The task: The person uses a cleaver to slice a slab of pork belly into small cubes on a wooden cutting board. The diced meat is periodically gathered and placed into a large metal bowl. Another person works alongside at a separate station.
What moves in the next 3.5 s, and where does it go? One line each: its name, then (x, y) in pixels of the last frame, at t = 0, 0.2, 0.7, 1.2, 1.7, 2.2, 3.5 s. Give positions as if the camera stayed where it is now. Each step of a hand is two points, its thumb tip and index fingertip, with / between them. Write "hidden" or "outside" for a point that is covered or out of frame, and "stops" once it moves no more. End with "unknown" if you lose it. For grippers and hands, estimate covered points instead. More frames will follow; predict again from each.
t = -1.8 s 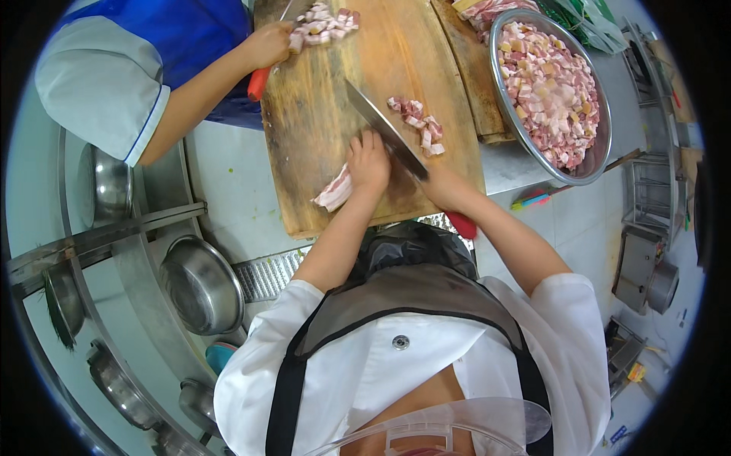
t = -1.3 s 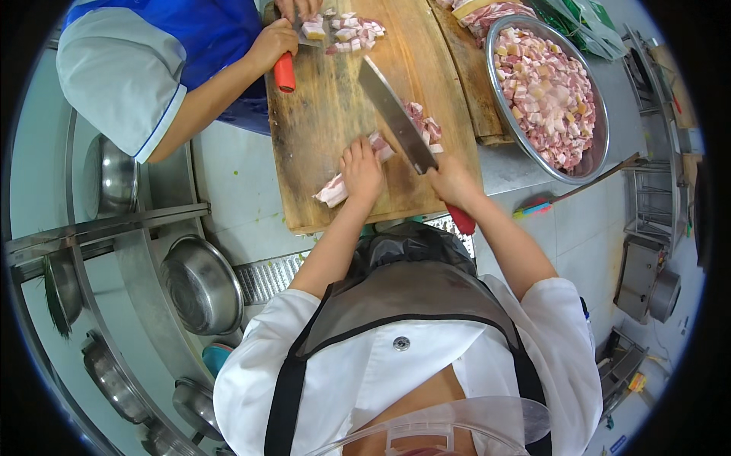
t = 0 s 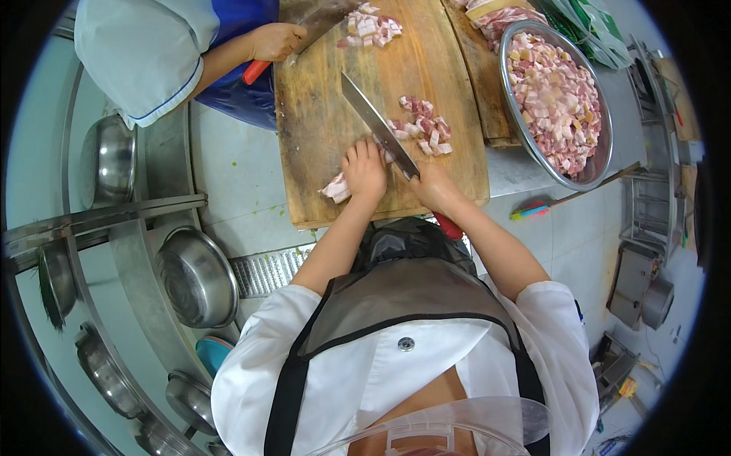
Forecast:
red-handled cleaver: (389, 139) (410, 162) (413, 128) (398, 161) (401, 131) (382, 155) (367, 150)
left hand: (381, 151)/(370, 139) (382, 152)/(373, 143) (366, 154)/(354, 135) (373, 154)/(364, 152) (370, 160)/(356, 141) (371, 174)/(357, 153) (369, 175)/(358, 158)
right hand: (412, 177)/(415, 173) (431, 200)/(432, 199) (429, 165)/(428, 162) (417, 199)/(425, 201) (422, 164)/(421, 159) (407, 193)/(411, 191) (401, 186)/(402, 182)

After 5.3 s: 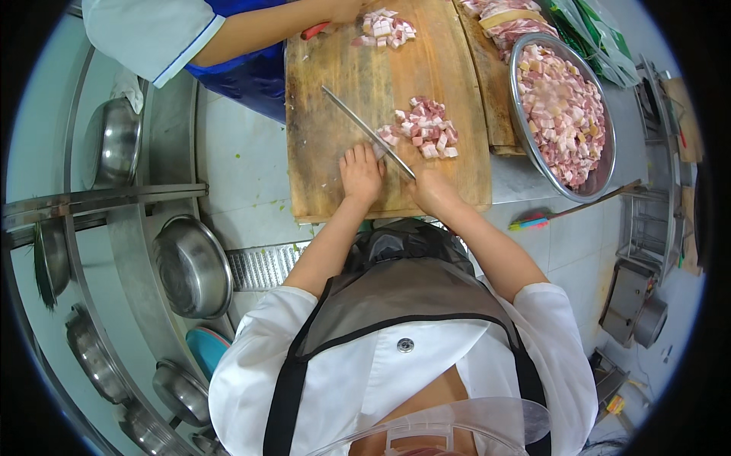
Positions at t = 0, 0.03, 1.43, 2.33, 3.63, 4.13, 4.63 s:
red-handled cleaver: (383, 145) (383, 145) (384, 154) (404, 171) (362, 152) (375, 158) (391, 172)
bunch of pork belly strips: (371, 154) (372, 154) (371, 158) (369, 161) (364, 165) stops
left hand: (380, 163)/(366, 143) (380, 163)/(366, 143) (378, 165)/(367, 153) (372, 167)/(361, 152) (371, 172)/(362, 157) (364, 177)/(348, 162) (366, 174)/(355, 160)
right hand: (418, 182)/(417, 174) (417, 183)/(417, 176) (415, 188)/(416, 183) (433, 201)/(433, 196) (403, 184)/(408, 182) (409, 189)/(409, 181) (426, 200)/(433, 199)

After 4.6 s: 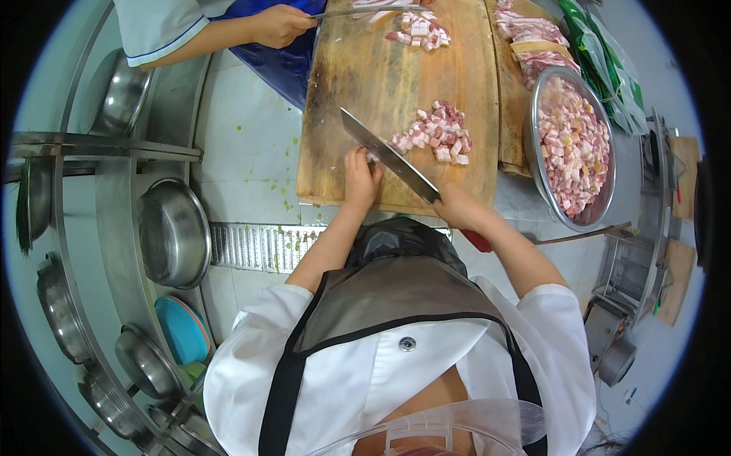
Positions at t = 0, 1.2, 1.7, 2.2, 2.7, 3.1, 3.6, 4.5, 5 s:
red-handled cleaver: (403, 168) (462, 138) (456, 164) (492, 182) (482, 143) (491, 165) (485, 168) (480, 167) (495, 169)
pile of diced pork: (439, 131) (439, 131) (447, 123) (434, 130) (436, 95) (442, 79) (454, 78) (442, 82) (442, 82)
pork belly slab with rind: hidden hidden hidden hidden hidden hidden hidden (539, 33) (510, 55)
left hand: (375, 166)/(368, 150) (387, 126)/(363, 107) (435, 125)/(447, 124) (445, 174)/(439, 128) (454, 119)/(457, 88) (438, 119)/(421, 81) (449, 72)/(440, 47) (537, 23)/(533, 19) (491, 53)/(500, 45)
right hand: (433, 202)/(438, 201) (478, 181)/(481, 167) (478, 190)/(477, 176) (486, 223)/(491, 214) (474, 182)/(478, 172) (484, 206)/(490, 193) (480, 212)/(484, 197) (473, 216)/(480, 202) (485, 206)/(490, 199)

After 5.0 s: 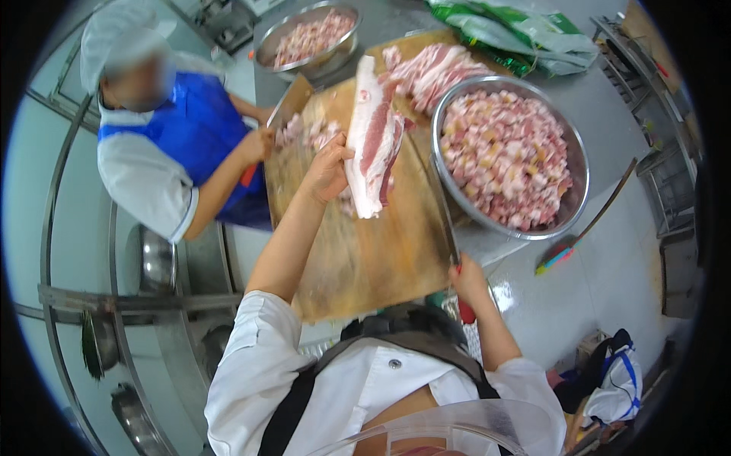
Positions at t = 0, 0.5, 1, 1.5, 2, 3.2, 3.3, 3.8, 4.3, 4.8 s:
red-handled cleaver: (448, 228) (445, 228) (424, 238) (419, 249) (410, 250) (341, 246) (326, 242) (337, 227) (328, 242) (338, 227)
pork belly slab with rind: (372, 137) (346, 261) (322, 228) (335, 252) (338, 258) (338, 256) (335, 254) (340, 260) (334, 262) (337, 270)
left hand: (351, 152)/(362, 134) (343, 270)/(343, 261) (322, 232)/(316, 220) (368, 273)/(362, 259) (376, 281)/(375, 270) (365, 266)/(347, 251) (365, 265)/(347, 252) (361, 268)/(342, 256) (362, 268)/(342, 256) (370, 280)/(354, 265)
right hand: (451, 267)/(458, 256) (454, 266)/(457, 250) (445, 276)/(448, 255) (451, 282)/(448, 260) (447, 281)/(441, 272) (373, 264)/(374, 257) (356, 260)/(356, 252) (367, 241)/(370, 242) (354, 253)/(355, 246) (373, 245)/(371, 241)

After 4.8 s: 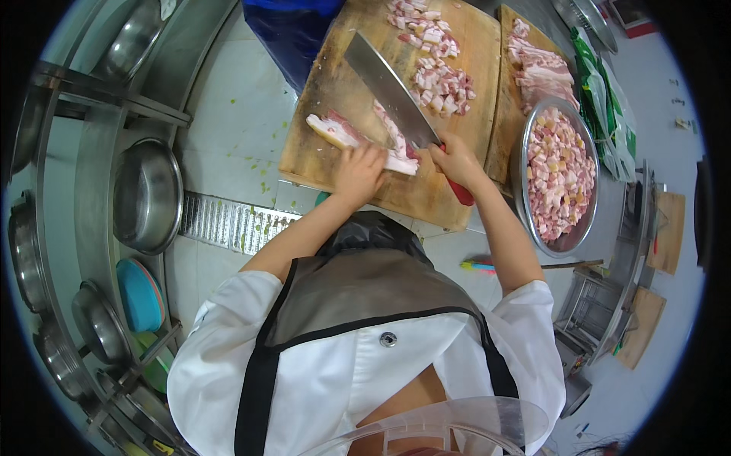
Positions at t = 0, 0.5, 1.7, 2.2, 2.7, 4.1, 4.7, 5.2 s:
red-handled cleaver: (404, 107) (408, 156) (461, 176) (459, 198) (460, 198) (459, 197) (463, 197) (466, 200)
pork belly slab with rind: (361, 145) (359, 147) (359, 146) (364, 141) (381, 147) (367, 159) (340, 116) (340, 116)
lean pork strip: (392, 129) (392, 129) (392, 129) (392, 129) (390, 115) (414, 137) (414, 137) (398, 146)
left hand: (387, 175)/(384, 151) (394, 187)/(402, 175) (391, 173)/(402, 164) (405, 148)/(416, 131) (398, 165)/(410, 133) (379, 172)/(388, 144) (391, 134)/(392, 108) (399, 163)/(405, 141)
right hand: (429, 148)/(424, 143) (441, 190)/(436, 182) (467, 227)/(463, 221) (458, 243)/(457, 234) stops

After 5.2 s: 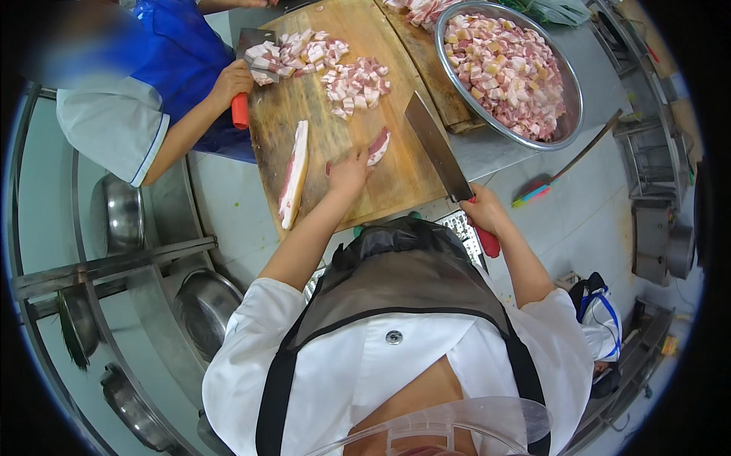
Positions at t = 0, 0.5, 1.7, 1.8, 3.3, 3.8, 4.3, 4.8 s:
red-handled cleaver: (444, 160) (405, 159) (407, 171) (412, 176) (404, 152) (392, 130) (397, 145) (384, 157)
lean pork strip: (361, 158) (353, 170) (349, 178) (349, 179) (342, 181) (318, 166) (359, 158) (347, 167)
left hand: (372, 171)/(364, 150) (379, 155)/(381, 136) (378, 162)/(378, 143) (378, 162)/(378, 143) (370, 179)/(368, 162) (335, 156)/(317, 136) (363, 172)/(358, 154) (371, 157)/(367, 140)
right hand: (462, 204)/(457, 192) (441, 190)/(434, 173) (444, 207)/(440, 195) (449, 210)/(445, 199) (429, 182)/(431, 178) (422, 154)/(421, 150) (427, 179)/(423, 169) (420, 187)/(418, 177)

